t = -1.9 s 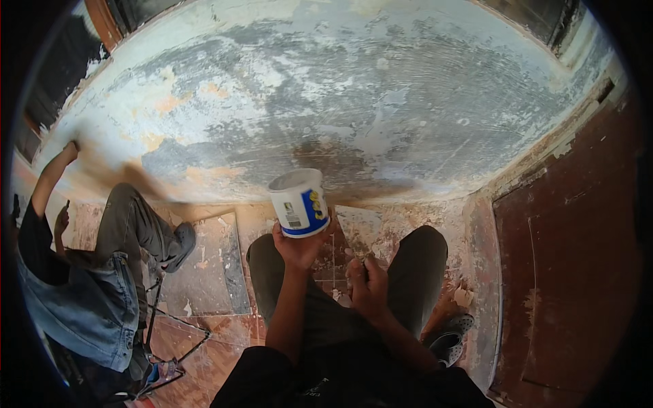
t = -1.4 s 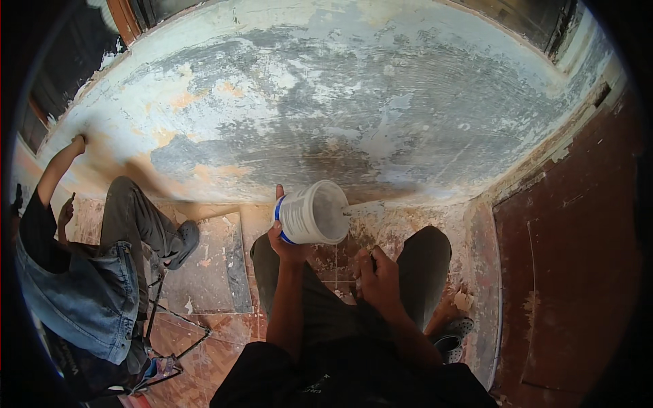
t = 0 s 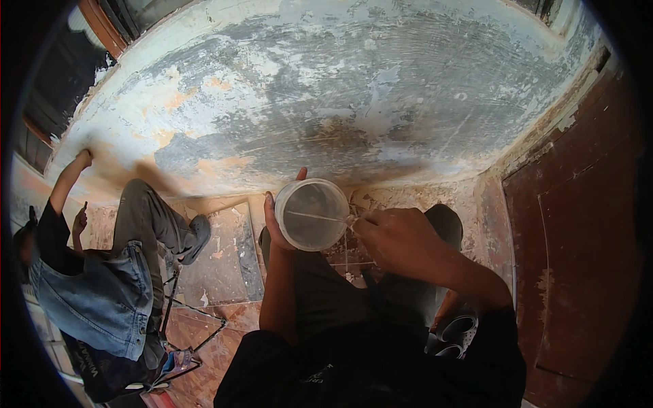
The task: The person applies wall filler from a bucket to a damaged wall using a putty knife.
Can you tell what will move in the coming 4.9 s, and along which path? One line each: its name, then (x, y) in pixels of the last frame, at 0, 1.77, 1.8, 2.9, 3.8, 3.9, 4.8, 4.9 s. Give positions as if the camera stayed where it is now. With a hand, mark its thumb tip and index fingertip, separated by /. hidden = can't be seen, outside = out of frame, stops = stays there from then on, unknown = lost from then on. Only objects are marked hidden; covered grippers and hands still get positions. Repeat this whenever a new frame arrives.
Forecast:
white plastic filler bucket with blue label: (311, 214) (318, 183) (321, 184) (300, 185) (283, 186) (283, 187) (300, 189) (295, 191)
putty knife with wooden handle: (345, 220) (372, 57) (377, 51) (334, 6) (323, 33) (326, 20) (324, 4) outside
left hand: (266, 191)/(305, 171) (292, 177)/(319, 173) (294, 179)/(319, 175) (277, 184)/(300, 179) (259, 188)/(279, 178) (260, 187)/(281, 178) (278, 187)/(299, 181) (270, 189)/(292, 182)
right hand: (368, 245)/(358, 224) (391, 73)/(400, 75) (390, 59)/(399, 61) (341, 5)/outside (324, 38)/(357, 29) (327, 22)/(360, 14) (330, 5)/outside outside

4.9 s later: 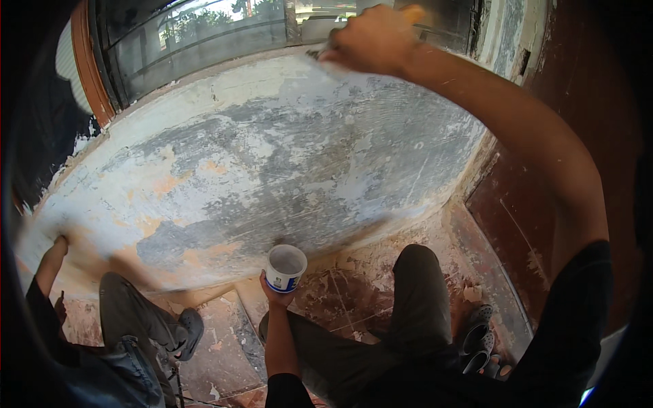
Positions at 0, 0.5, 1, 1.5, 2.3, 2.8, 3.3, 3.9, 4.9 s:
white plastic filler bucket with blue label: (285, 269) (283, 269) (288, 268) (291, 267) (261, 270) (261, 246) (280, 259) (267, 269) (274, 262)
putty knife with wooden handle: (329, 57) (321, 108) (295, 33) (438, 178) (316, 240) (316, 243) (319, 249) (301, 260) (309, 254)
left hand: (261, 272)/(279, 261) (259, 273)/(278, 261) (264, 269)/(282, 258) (262, 266)/(284, 256) (226, 236)/(233, 226) (225, 231)/(236, 214) (243, 242)/(255, 216) (226, 255)/(242, 226) (234, 244)/(256, 226)
right hand: (331, 61)/(355, 52) (325, 111)/(348, 99) (297, 37)/(317, 20) (394, 217)/(373, 207) (334, 237)/(338, 238) (345, 254)/(328, 241) (346, 263)/(340, 253) (318, 272)/(322, 265) (333, 262)/(331, 254)

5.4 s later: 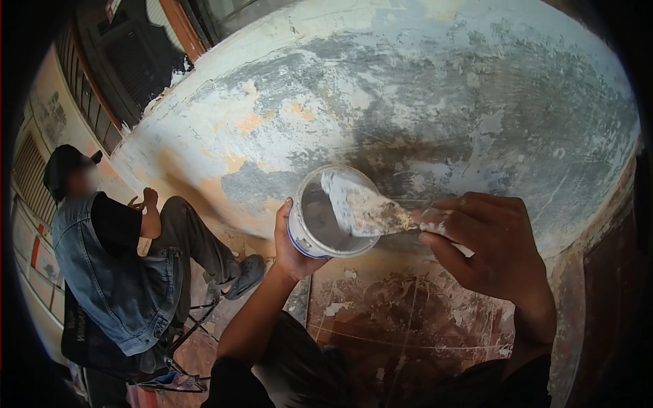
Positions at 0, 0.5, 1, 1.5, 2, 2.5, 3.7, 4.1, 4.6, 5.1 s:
white plastic filler bucket with blue label: (332, 213) (345, 212) (341, 210) (344, 212) (354, 217) (434, 249) (407, 239) (401, 234) (395, 225) (413, 236)
putty knife with wooden handle: (395, 217) (414, 160) (401, 159) (412, 156) (416, 162) (422, 82) (368, 39) (385, 41) (455, 39) (462, 47)
left hand: (282, 199)/(330, 192) (296, 203)/(349, 195) (293, 200)/(347, 192) (297, 203)/(346, 197) (307, 208)/(357, 204) (388, 234)/(434, 240) (366, 222)/(409, 227) (405, 242)/(405, 226) (390, 248)/(389, 222) (374, 224)/(411, 225)
right hand: (431, 238)/(430, 223) (442, 186)/(443, 162) (424, 190)/(425, 171) (424, 194)/(425, 166) (425, 196)/(431, 165) (445, 101)/(449, 103) (363, 32)/(384, 45) (375, 37)/(399, 48) (448, 41)/(468, 52) (459, 54)/(478, 61)

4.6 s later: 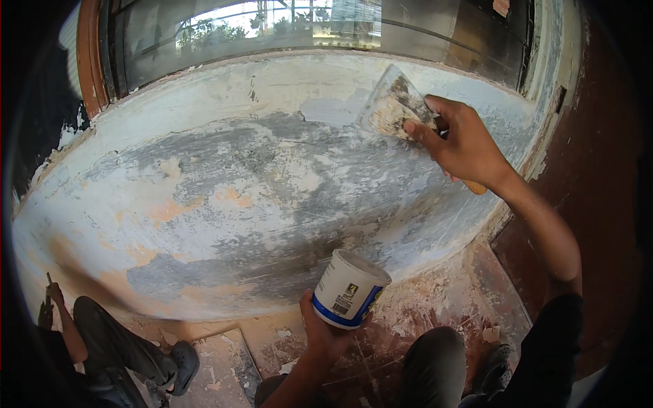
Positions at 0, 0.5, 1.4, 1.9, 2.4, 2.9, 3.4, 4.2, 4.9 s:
white plastic filler bucket with blue label: (350, 290) (355, 289) (333, 291) (339, 285) (343, 283) (330, 285) (329, 289) (320, 293) (325, 284)
putty knife with wooden handle: (412, 120) (426, 135) (414, 129) (461, 130) (304, 80) (352, 29) (331, 89) (460, 112) (353, 107)
left hand: (367, 314)/(333, 285) (314, 290)/(348, 279) (294, 294)/(328, 281) (300, 289)/(334, 275) (301, 287)/(336, 271) (284, 294)/(323, 275) (280, 300)/(318, 278) (272, 305)/(310, 283) (283, 293)/(317, 274)
right hand: (410, 125)/(419, 131) (427, 145)/(435, 146) (401, 128)/(416, 134) (456, 130)/(467, 137) (303, 95)/(338, 66) (340, 44)/(371, 17) (314, 99)/(363, 108) (443, 121)/(471, 126) (343, 115)/(377, 124)

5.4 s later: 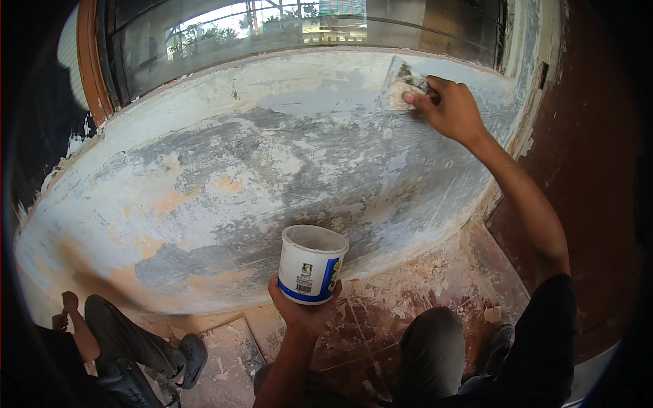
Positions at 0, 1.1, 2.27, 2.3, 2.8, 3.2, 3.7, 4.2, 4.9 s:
putty knife with wooden handle: (416, 90) (372, 44) (451, 73) (445, 74) (365, 82) (425, 64) (379, 72) (417, 203) (369, 255)
left hand: (275, 275)/(304, 257) (282, 272)/(313, 255) (271, 278)/(305, 258) (272, 277)/(305, 257) (282, 274)/(315, 256) (274, 275)/(306, 257) (282, 270)/(314, 254) (271, 269)/(300, 247) (260, 278)/(291, 250)
right hand: (405, 94)/(428, 98) (376, 45)/(396, 30) (433, 72)/(459, 74) (432, 71)/(459, 74) (364, 87)/(388, 70) (418, 64)/(446, 58) (376, 77)/(404, 59) (417, 200)/(413, 199) (363, 255)/(379, 261)

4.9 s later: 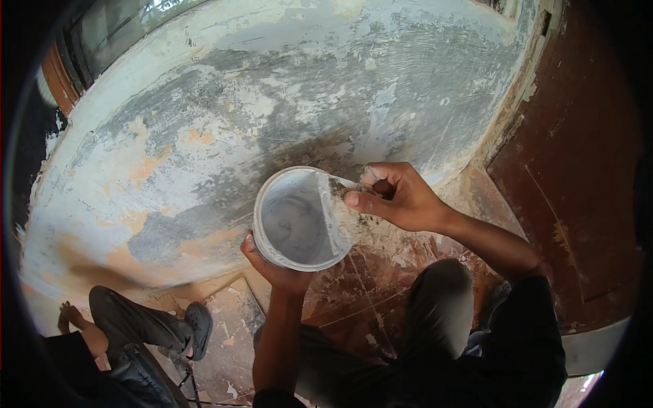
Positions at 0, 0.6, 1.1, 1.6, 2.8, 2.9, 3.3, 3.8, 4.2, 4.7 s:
white plastic filler bucket with blue label: (303, 219) (310, 223) (326, 236) (342, 243) (321, 226) (318, 225) (326, 228) (305, 223) (315, 222) (330, 228)
putty knife with wooden handle: (358, 200) (362, 183) (385, 213) (426, 172) (371, 211) (369, 210) (376, 185) (394, 230) (382, 214) (387, 207)
left hand: (244, 235)/(275, 200) (246, 234)/(280, 199) (259, 225)/(307, 198) (277, 236)/(317, 188) (268, 237)/(290, 194) (261, 236)/(287, 192) (261, 237)/(287, 188) (252, 241)/(260, 186) (269, 244)/(263, 191) (278, 221)/(298, 193)
right hand: (350, 200)/(370, 206) (352, 179)/(374, 189) (383, 202)/(405, 204) (416, 161)/(437, 161) (361, 228)/(361, 187) (357, 227)/(355, 187) (370, 190)/(368, 181) (405, 196)/(373, 248) (384, 192)/(378, 236) (397, 193)/(392, 228)

